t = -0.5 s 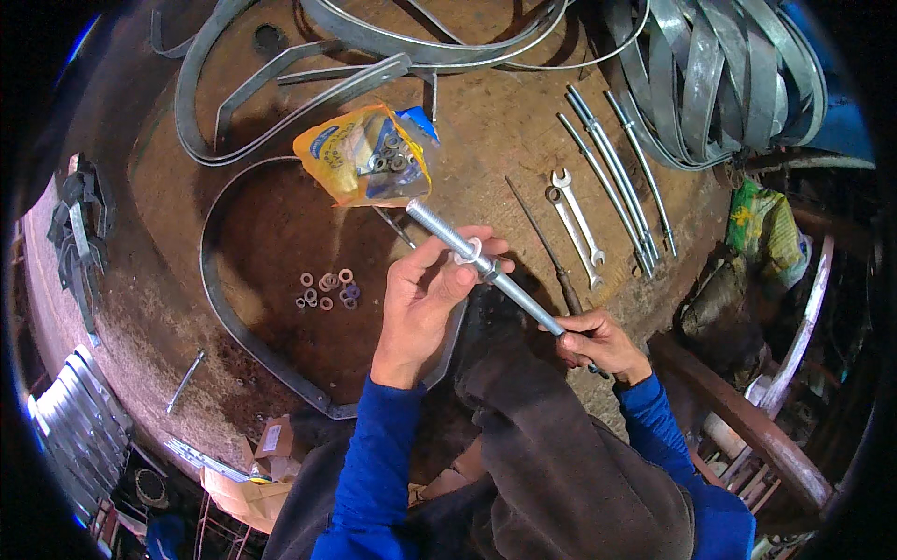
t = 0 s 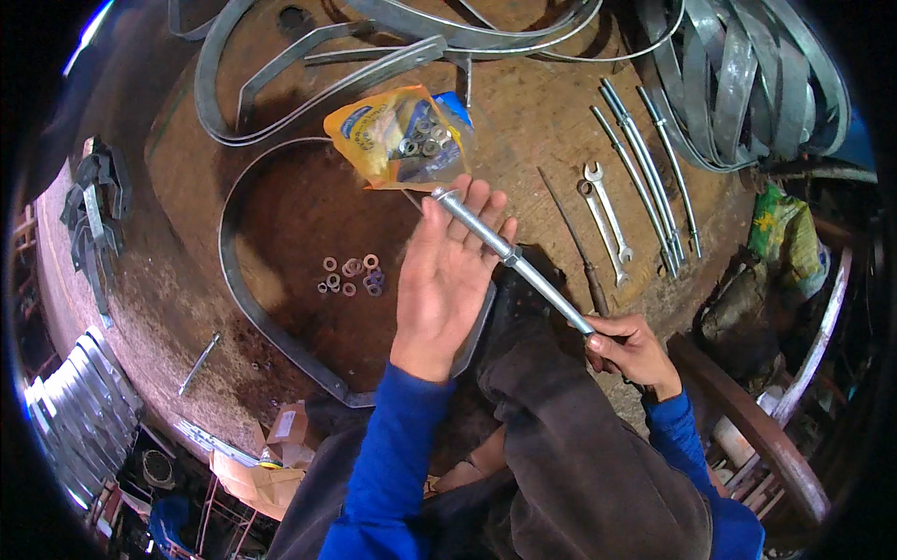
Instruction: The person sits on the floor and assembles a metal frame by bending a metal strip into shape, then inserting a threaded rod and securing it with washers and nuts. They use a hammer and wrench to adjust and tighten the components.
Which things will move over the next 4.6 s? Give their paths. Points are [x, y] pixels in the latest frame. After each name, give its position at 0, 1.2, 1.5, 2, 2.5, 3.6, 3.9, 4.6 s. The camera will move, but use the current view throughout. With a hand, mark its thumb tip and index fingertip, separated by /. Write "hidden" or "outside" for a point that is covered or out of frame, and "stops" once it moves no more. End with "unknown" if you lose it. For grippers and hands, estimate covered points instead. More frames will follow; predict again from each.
threaded steel rod with nuts and washer: [530, 274] [509, 269] [424, 281] [434, 332] [430, 335] [393, 329] [391, 320] [394, 309]
left hand: [423, 208]/[466, 181] [480, 291]/[471, 233] [330, 327]/[304, 297] [311, 362]/[304, 361] [315, 362]/[305, 360] [393, 340]/[376, 316] [389, 329]/[384, 314] [389, 317]/[394, 306]
right hand: [588, 345]/[574, 323] [572, 321]/[561, 302] [481, 290]/[471, 276] [431, 338]/[424, 330] [426, 344]/[420, 337] [402, 329]/[396, 324] [417, 305]/[404, 296] [490, 253]/[476, 218]

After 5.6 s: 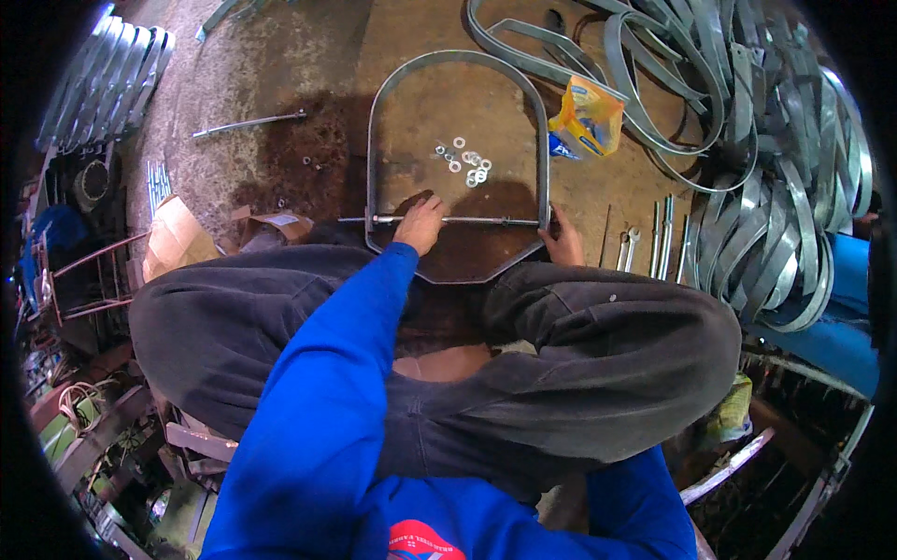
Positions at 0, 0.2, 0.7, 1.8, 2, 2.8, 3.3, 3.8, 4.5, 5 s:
left hand: [438, 222]/[444, 213] [439, 222]/[445, 209] [439, 222]/[444, 212] [443, 223]/[448, 212] [432, 222]/[444, 213] [422, 222]/[427, 211] [417, 221]/[426, 210] [424, 219]/[426, 210] [432, 225]/[426, 215] [433, 226]/[426, 215]
right hand: [539, 231]/[550, 203] [539, 232]/[549, 202] [537, 233]/[550, 203] [531, 230]/[545, 204] [531, 229]/[543, 204] [517, 231]/[520, 230] [517, 230]/[519, 232] [513, 231]/[514, 236] [512, 231]/[516, 231] [512, 230]/[519, 228]

